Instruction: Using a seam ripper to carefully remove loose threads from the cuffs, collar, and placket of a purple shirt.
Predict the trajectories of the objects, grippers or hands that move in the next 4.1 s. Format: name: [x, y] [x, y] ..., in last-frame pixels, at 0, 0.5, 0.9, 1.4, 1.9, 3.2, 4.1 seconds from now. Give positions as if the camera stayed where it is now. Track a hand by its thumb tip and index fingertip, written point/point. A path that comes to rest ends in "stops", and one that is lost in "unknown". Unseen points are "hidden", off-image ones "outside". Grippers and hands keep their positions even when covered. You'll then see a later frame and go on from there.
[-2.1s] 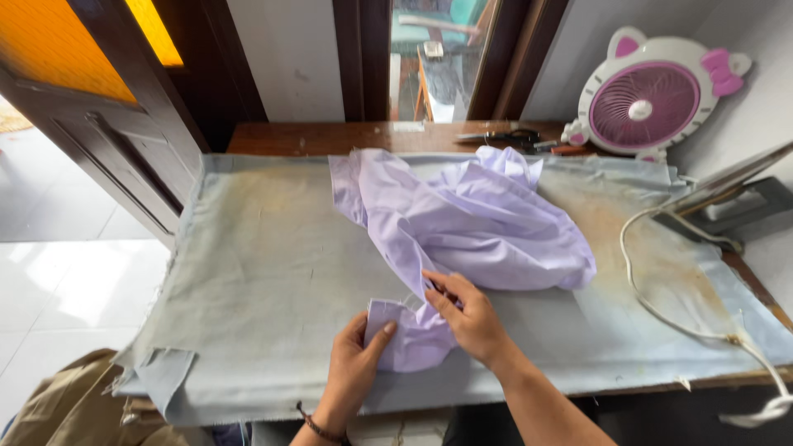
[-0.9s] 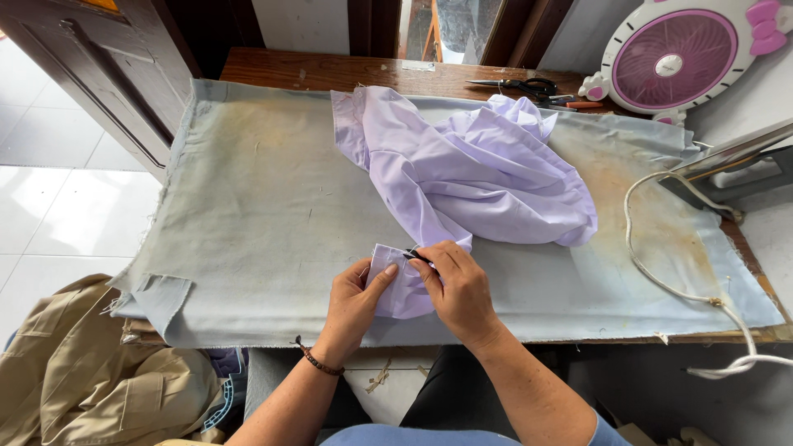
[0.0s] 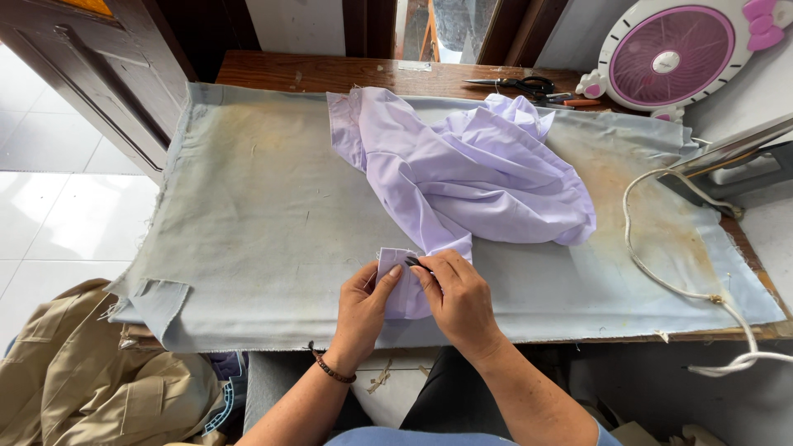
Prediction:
small black thread snips: [418, 263] [418, 262] [415, 260] [411, 259] [410, 259] [440, 257] [440, 268]
left hand: [405, 265]/[409, 265] [405, 269]/[410, 268] [404, 270]/[409, 265] [403, 272]/[407, 269] [386, 266]/[402, 265] [413, 275]/[412, 266] [374, 267]/[375, 257]
right hand: [414, 265]/[419, 264] [419, 265]/[425, 267] [415, 266]/[421, 268] [413, 265]/[420, 267] [411, 260]/[415, 264] [401, 271]/[417, 242] [425, 269]/[428, 267]

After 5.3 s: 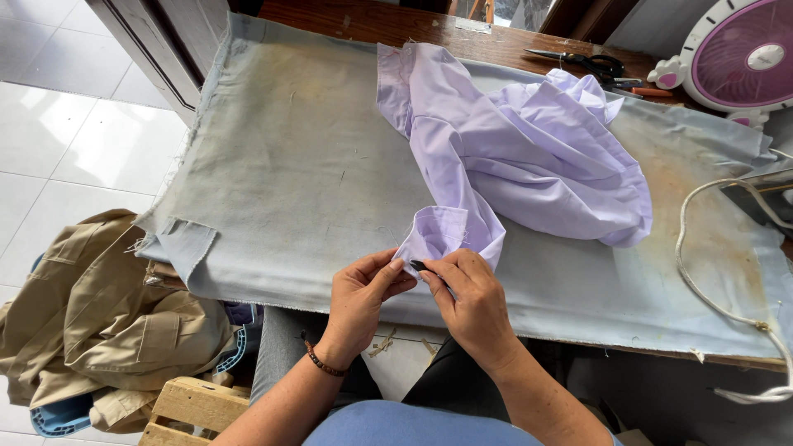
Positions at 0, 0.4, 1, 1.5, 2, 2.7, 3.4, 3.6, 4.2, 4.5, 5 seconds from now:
small black thread snips: [424, 268] [427, 262] [453, 271] [450, 293] [469, 297] [463, 300] [471, 294] [469, 291] [421, 292] [415, 292] [436, 286]
left hand: [400, 262]/[404, 250] [402, 263]/[407, 254] [389, 264]/[393, 261] [377, 265]/[379, 259] [420, 290]/[425, 278] [424, 273]/[419, 289] [427, 287]/[421, 286] [413, 284]/[409, 290] [405, 286]/[399, 291] [407, 289]/[399, 294] [363, 279]/[367, 309]
right hand: [424, 270]/[424, 263] [426, 263]/[424, 257] [421, 258]/[423, 256] [420, 297]/[425, 273] [443, 284]/[447, 274] [434, 291]/[440, 275] [437, 290]/[442, 276] [436, 288]/[445, 275] [427, 297]/[429, 287] [425, 295]/[426, 296] [426, 292]/[427, 274]

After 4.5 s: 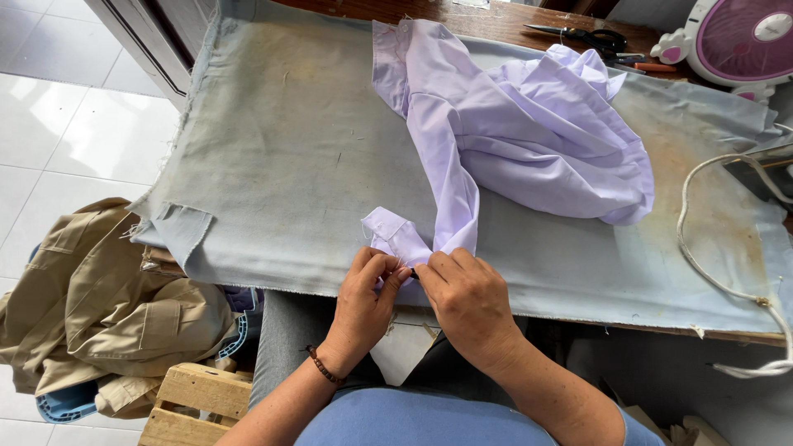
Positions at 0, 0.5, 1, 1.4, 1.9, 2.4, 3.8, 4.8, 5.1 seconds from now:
small black thread snips: [415, 273] [436, 266] [436, 229] [448, 229] [455, 219] [433, 231] [428, 231] [438, 238] [441, 240]
left hand: [406, 270]/[399, 275] [362, 260]/[367, 290] [391, 236]/[388, 208] [404, 235]/[410, 224] [403, 239]/[397, 223] [402, 237]/[396, 224] [402, 238]/[397, 227] [391, 232]/[389, 226] [391, 229]/[389, 226]
right hand: [424, 275]/[426, 277] [425, 272]/[426, 254] [396, 230]/[398, 214] [403, 233]/[414, 207] [445, 218]/[442, 195] [422, 233]/[431, 230] [422, 228]/[426, 231] [455, 211]/[446, 194] [431, 239]/[428, 239]

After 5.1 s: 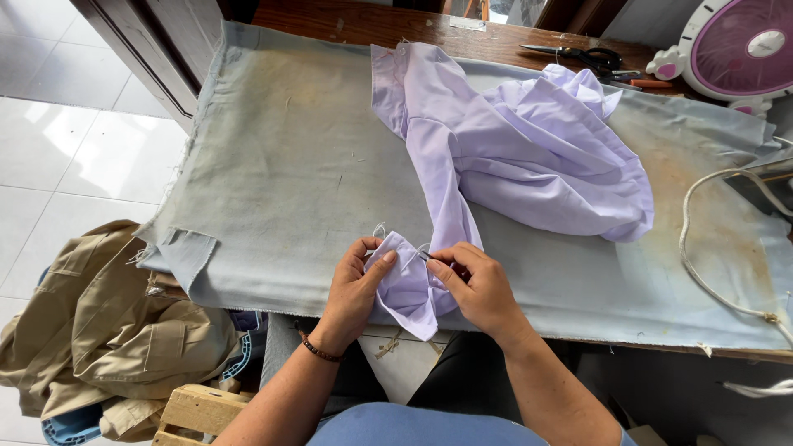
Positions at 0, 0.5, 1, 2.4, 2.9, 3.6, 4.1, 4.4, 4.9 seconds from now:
small black thread snips: [441, 261] [440, 260] [432, 260] [432, 263] [435, 265] [459, 252] [451, 290] [456, 288] [445, 282]
left hand: [391, 250]/[389, 248] [391, 251]/[388, 248] [391, 251]/[388, 247] [413, 257]/[407, 251] [411, 255]/[406, 249] [403, 253]/[385, 234] [382, 260]/[394, 258] [384, 268]/[395, 263] [398, 277]/[401, 260]
right hand: [431, 260]/[428, 260] [426, 255]/[423, 258] [425, 259]/[429, 256] [434, 263]/[434, 259] [437, 266]/[437, 261] [417, 254]/[424, 253] [414, 275]/[412, 281] [405, 285]/[419, 282] [437, 285]/[438, 258]

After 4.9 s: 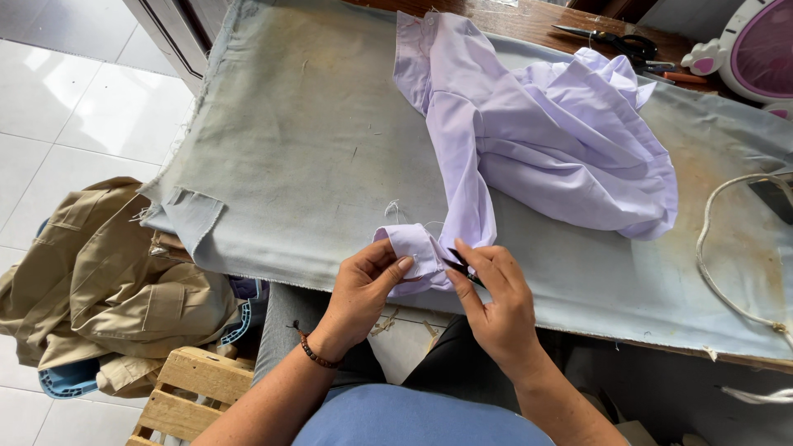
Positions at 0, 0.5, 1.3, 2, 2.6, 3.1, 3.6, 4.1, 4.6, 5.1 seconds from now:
small black thread snips: [462, 266] [447, 272] [445, 277] [479, 285] [459, 277] [461, 280] [485, 293] [492, 280] [520, 246] [527, 236]
left hand: [412, 257]/[415, 240] [418, 268]/[423, 244] [416, 271]/[418, 271] [419, 270]/[419, 251] [421, 273]/[418, 242] [423, 276]/[420, 244] [439, 298]/[430, 275] [433, 298]/[414, 289] [428, 279]/[435, 267] [382, 270]/[382, 260]
right hand: [453, 269]/[457, 240] [447, 276]/[453, 263] [438, 279]/[448, 271] [436, 272]/[447, 267] [450, 281]/[455, 266] [453, 278]/[458, 270] [445, 275]/[453, 273] [451, 269]/[460, 271] [491, 231]/[480, 238] [489, 226]/[489, 230]

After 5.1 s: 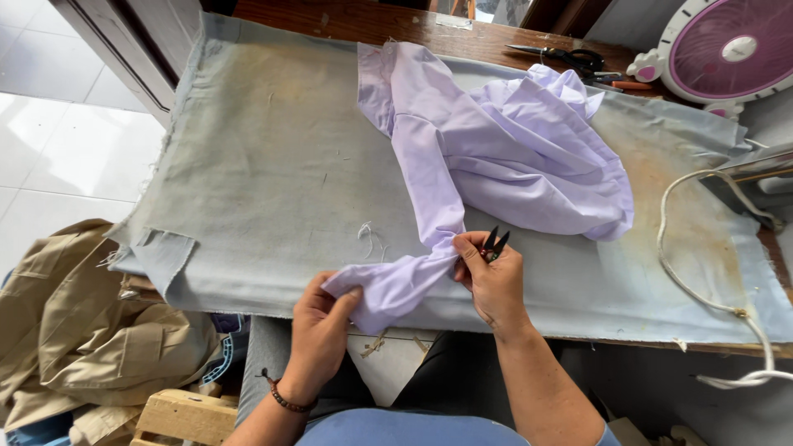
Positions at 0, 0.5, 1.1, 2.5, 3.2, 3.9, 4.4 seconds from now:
light purple shirt: [476, 156] [475, 154] [477, 160] [448, 211] [455, 206] [435, 196] [430, 215]
small black thread snips: [493, 247] [484, 247] [471, 246] [568, 247] [584, 240] [612, 238] [627, 280]
left hand: [356, 292]/[355, 283] [341, 281]/[360, 255] [381, 328]/[390, 304] [355, 299]/[362, 261] [330, 150]/[324, 142] [256, 128]/[259, 128] [254, 211]/[237, 212]
right hand: [457, 240]/[457, 244] [442, 244]/[464, 245] [441, 232]/[443, 226] [556, 243]/[558, 244] [560, 232]/[569, 238] [603, 218]/[604, 234] [597, 265]/[613, 275]

